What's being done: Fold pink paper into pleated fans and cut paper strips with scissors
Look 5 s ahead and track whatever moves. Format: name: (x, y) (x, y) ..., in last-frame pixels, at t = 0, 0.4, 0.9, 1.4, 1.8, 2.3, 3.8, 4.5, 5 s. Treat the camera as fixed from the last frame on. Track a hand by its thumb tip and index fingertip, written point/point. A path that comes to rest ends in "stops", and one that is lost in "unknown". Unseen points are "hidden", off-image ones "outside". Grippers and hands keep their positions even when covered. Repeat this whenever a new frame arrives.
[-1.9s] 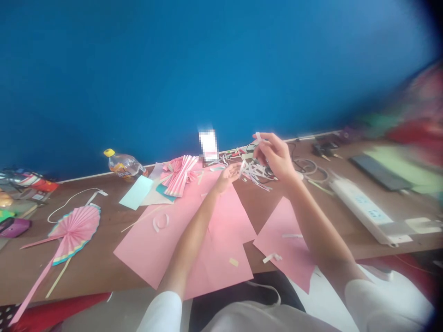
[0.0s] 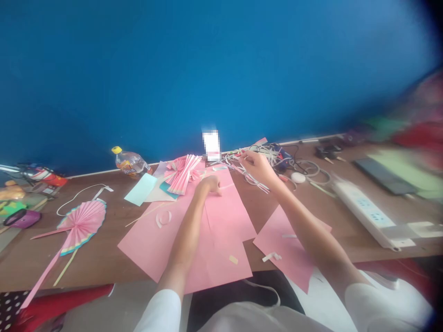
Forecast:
small pink paper sheet: (227, 215) (227, 216) (225, 208) (231, 206) (233, 201) (235, 195) stops
right hand: (241, 160)/(242, 164) (238, 173)/(239, 176) (241, 182)/(237, 186) (239, 181)/(238, 184) (243, 176)/(243, 179) (246, 170)/(246, 173) (236, 165)/(237, 170) stops

